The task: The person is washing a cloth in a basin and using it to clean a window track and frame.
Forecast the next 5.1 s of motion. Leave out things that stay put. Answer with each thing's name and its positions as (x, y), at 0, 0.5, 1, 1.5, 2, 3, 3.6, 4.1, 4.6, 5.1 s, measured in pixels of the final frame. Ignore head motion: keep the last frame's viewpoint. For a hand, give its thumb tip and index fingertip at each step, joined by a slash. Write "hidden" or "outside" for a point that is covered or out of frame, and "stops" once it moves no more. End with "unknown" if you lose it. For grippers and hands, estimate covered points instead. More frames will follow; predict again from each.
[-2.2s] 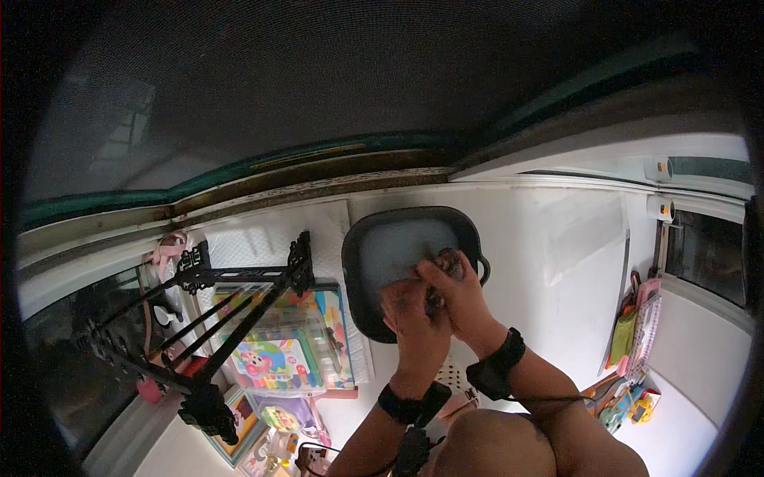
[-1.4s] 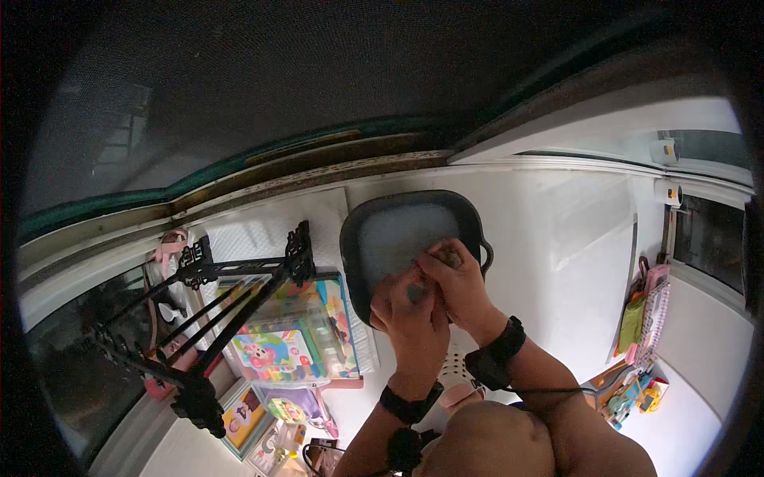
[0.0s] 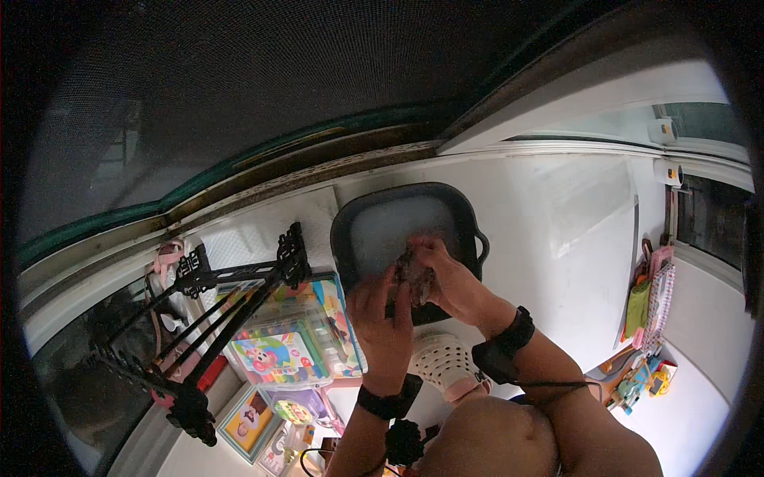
pinkish-brown cloth: (414, 272) (417, 275) (428, 265) (426, 270) (415, 261) (395, 270) (419, 280) (424, 288) (422, 325) (387, 320)
left hand: (407, 290)/(395, 270) (423, 303)/(421, 292) (401, 312)/(387, 291) (411, 305)/(398, 284) (415, 294)/(397, 276) (358, 293)/(360, 285) (346, 289)/(345, 273) (411, 310)/(394, 284) (417, 322)/(389, 261) (388, 306)/(400, 283)
right hand: (420, 245)/(405, 244) (413, 258)/(405, 250) (415, 242)/(409, 260) (417, 245)/(416, 267) (427, 238)/(407, 231) (444, 258)/(434, 243) (481, 273)/(457, 251) (470, 302)/(451, 280) (454, 309)/(416, 293) (437, 325)/(380, 303)

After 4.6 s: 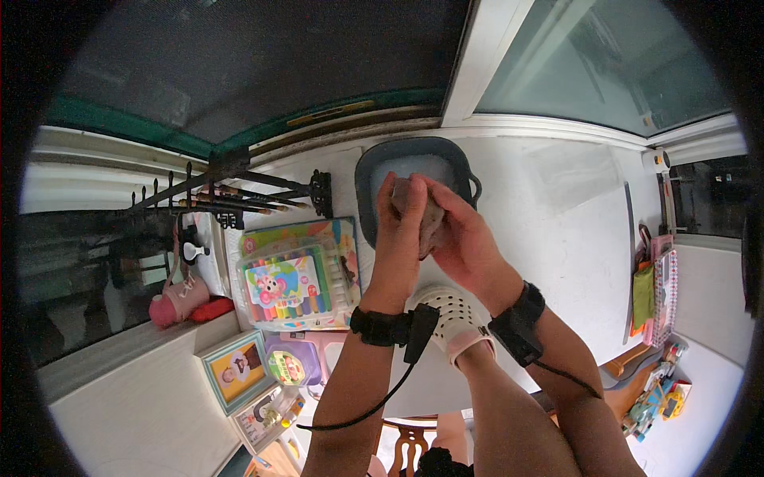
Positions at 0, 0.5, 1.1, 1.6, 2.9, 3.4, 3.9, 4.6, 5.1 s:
pinkish-brown cloth: (420, 212) (392, 205) (373, 207) (409, 227) (446, 280) (441, 265) (441, 277) (458, 280) (454, 289)
left hand: (415, 188)/(398, 177) (394, 188)/(405, 191) (327, 200)/(365, 180) (386, 218)/(412, 209) (406, 295)/(404, 272) (412, 282)/(410, 258) (420, 270)/(436, 253) (418, 288)/(419, 269) (417, 293)/(426, 281)
right hand: (444, 186)/(415, 178) (430, 192)/(387, 190) (502, 188)/(450, 182) (460, 209)/(429, 220) (471, 253)/(436, 254) (442, 285)/(441, 243) (469, 253)/(431, 252) (498, 247)/(452, 248) (493, 253)/(451, 253)

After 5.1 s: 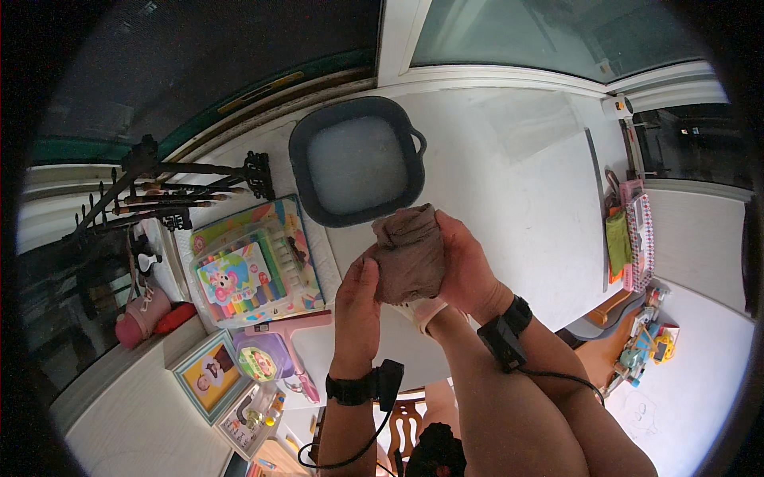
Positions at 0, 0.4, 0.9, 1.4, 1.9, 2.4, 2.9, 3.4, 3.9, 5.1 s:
pinkish-brown cloth: (407, 253) (378, 221) (363, 173) (361, 177) (363, 174) (362, 162) (363, 182) (364, 155) (367, 163) (359, 177)
left hand: (367, 262)/(377, 248) (332, 224)/(332, 219) (341, 187)/(334, 167) (353, 198)/(349, 181) (339, 179)/(333, 174) (342, 172)/(339, 159) (344, 186)/(348, 173) (348, 173)/(347, 164) (354, 160)/(352, 145) (371, 189)/(360, 184)
right hand: (444, 207)/(398, 214) (422, 197)/(413, 182) (398, 177)/(389, 152) (382, 187)/(373, 172) (392, 162)/(389, 155) (382, 150)/(379, 134) (382, 176)/(373, 161) (372, 141)/(358, 133) (380, 137)/(358, 142) (367, 139)/(366, 154)

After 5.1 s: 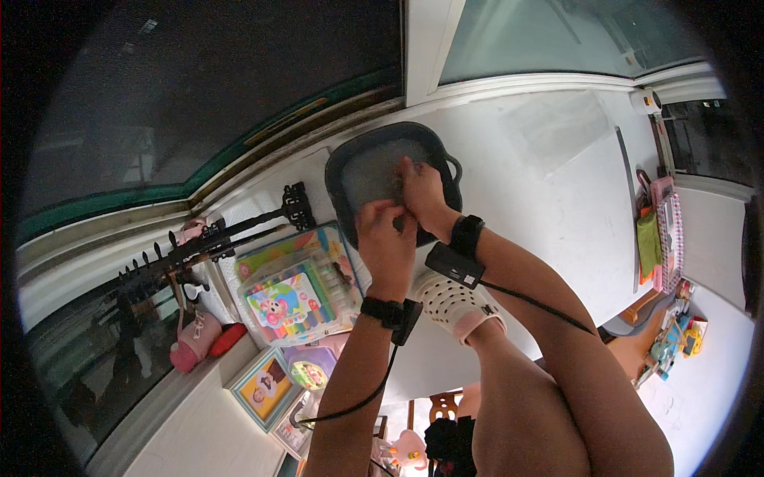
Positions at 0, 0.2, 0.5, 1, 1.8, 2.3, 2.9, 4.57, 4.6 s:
pinkish-brown cloth: (400, 200) (403, 201) (400, 195) (399, 195) (399, 190) (400, 202) (393, 189) (407, 174) (411, 176)
left hand: (412, 216)/(402, 211) (412, 216)/(403, 213) (377, 211)/(373, 202) (378, 203)/(374, 195) (371, 198)/(370, 180) (390, 202)/(390, 196) (380, 194)/(379, 185) (402, 198)/(385, 184) (400, 198)/(385, 185)
right hand: (404, 160)/(404, 172) (409, 161)/(411, 168) (411, 196)/(414, 168) (424, 200)/(411, 180) (424, 190)/(430, 180) (417, 190)/(409, 178) (411, 176)/(409, 167) (411, 166)/(406, 162) (420, 156)/(410, 158)

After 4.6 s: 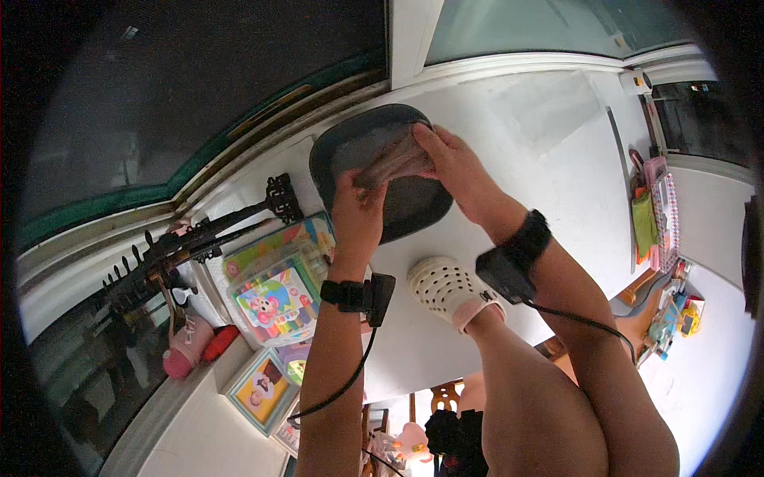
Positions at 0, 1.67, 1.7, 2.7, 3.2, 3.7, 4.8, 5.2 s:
pinkish-brown cloth: (396, 161) (385, 177) (384, 177) (402, 182) (418, 183) (389, 191) hidden hidden
left hand: (386, 185)/(369, 172) (404, 200)/(392, 169) (404, 202)/(393, 171) (404, 205)/(397, 186) (415, 198)/(396, 178) (405, 191)/(394, 179) (416, 157)/(395, 140) (418, 159)/(396, 162)
right hand: (405, 139)/(394, 142) (378, 157)/(368, 153) (377, 156)/(366, 152) (395, 155)/(389, 163) (409, 152)/(391, 152) (377, 171)/(362, 161) (362, 178)/(371, 177) (364, 185)/(369, 173)

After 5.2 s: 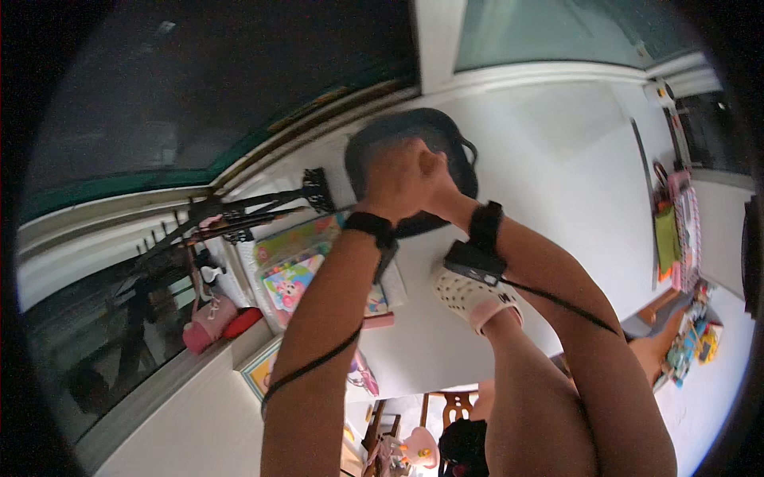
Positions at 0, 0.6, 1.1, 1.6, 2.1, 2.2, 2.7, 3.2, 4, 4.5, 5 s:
pinkish-brown cloth: hidden hidden hidden (424, 182) (422, 192) (424, 196) (421, 194) (422, 205) (449, 230) (446, 261) (395, 247)
left hand: (441, 161)/(421, 162) (432, 156)/(418, 161) (425, 151)/(419, 156) (416, 192)/(419, 188) (395, 200)/(397, 192) (399, 199)/(400, 188) (398, 206)/(396, 193) (379, 213)/(391, 201) (397, 240)/(381, 221) (429, 243)/(426, 221) (357, 257)/(380, 221)
right hand: (391, 184)/(397, 173) (392, 186)/(399, 170) (391, 178)/(398, 170) (426, 163)/(411, 152) (425, 207)/(424, 171) (430, 201)/(428, 174) (464, 168)/(451, 176) (469, 168)/(441, 166) (491, 173)/(447, 172) (451, 232)/(409, 235) (427, 252)/(416, 208)

